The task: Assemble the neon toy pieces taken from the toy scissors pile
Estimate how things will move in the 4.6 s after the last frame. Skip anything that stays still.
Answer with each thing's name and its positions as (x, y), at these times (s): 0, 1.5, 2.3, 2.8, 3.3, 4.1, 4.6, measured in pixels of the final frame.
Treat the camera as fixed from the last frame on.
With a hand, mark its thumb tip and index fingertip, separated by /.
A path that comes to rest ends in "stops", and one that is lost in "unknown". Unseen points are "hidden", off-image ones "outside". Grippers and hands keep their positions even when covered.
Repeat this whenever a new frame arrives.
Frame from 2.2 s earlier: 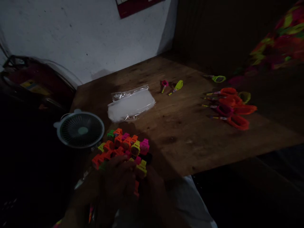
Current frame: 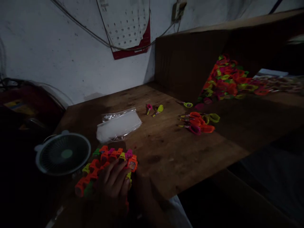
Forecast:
bunch of neon toy watches: (105, 171) (106, 171) (105, 172) (109, 172) (111, 171) (116, 168) (110, 168)
yellow toy watch: (160, 109) (144, 184) (135, 189) (135, 193) (135, 193) (135, 193) hidden
pink toy watch: (149, 108) (149, 108) (149, 108) (149, 107) (149, 112) (142, 171) hidden
left hand: (123, 179)/(129, 169) (123, 178)/(127, 165) (133, 188)/(137, 176) (119, 190)/(119, 178) (119, 190)/(125, 177) (135, 189)/(138, 186) (136, 185)/(140, 172)
right hand: (131, 170)/(125, 166) (134, 196)/(135, 191) (130, 194)/(130, 187) (148, 108)/(151, 108) (151, 128)/(150, 129) (136, 179)/(134, 176) (139, 175)/(135, 167)

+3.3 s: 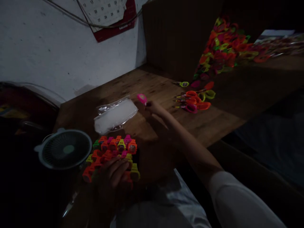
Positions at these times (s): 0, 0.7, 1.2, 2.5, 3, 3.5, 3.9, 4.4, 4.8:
bunch of neon toy watches: (111, 160) (115, 156) (110, 158) (109, 159) (104, 162) (103, 169) (109, 166) (118, 186) (112, 181)
pink toy watch: (142, 99) (143, 153) hidden hidden hidden hidden hidden hidden hidden
pink toy watch: (191, 108) (191, 108) (191, 108) (142, 142) hidden hidden hidden hidden hidden
left hand: (121, 175)/(126, 163) (134, 172)/(138, 169) (137, 168)/(140, 156) (133, 166)/(136, 163) (140, 160)/(135, 142) (129, 157)/(128, 147) (115, 167)/(111, 158) (114, 174)/(108, 163) (112, 171)/(106, 159)
right hand: (146, 115)/(146, 116) (137, 163)/(135, 161) (140, 159)/(135, 152) (138, 150)/(135, 147) unknown

